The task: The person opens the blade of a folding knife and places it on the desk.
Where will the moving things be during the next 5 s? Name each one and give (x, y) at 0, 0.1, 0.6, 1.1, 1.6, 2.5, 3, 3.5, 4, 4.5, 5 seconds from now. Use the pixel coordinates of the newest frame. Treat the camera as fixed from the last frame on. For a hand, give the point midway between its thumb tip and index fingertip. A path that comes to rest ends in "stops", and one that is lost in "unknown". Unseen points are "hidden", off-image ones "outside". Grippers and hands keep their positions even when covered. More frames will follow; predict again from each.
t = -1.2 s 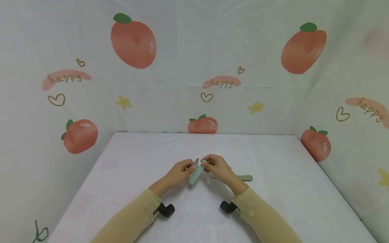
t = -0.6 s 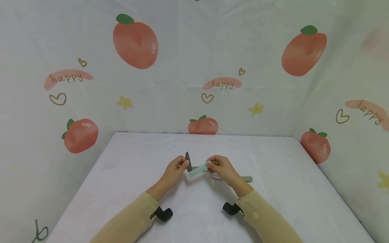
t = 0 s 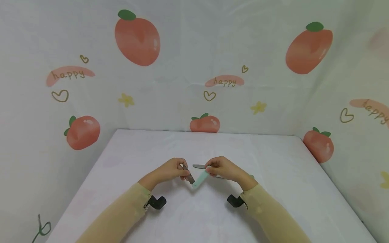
mint green folding knife: (197, 183) (197, 183) (197, 178) (195, 159) (195, 156) (189, 165) (187, 171) stops
left hand: (186, 174) (186, 174) (182, 169) (178, 158) (179, 156) (173, 165) (169, 171) (167, 175) stops
right hand: (204, 171) (204, 172) (206, 167) (209, 154) (210, 151) (204, 165) (202, 172) (202, 174) stops

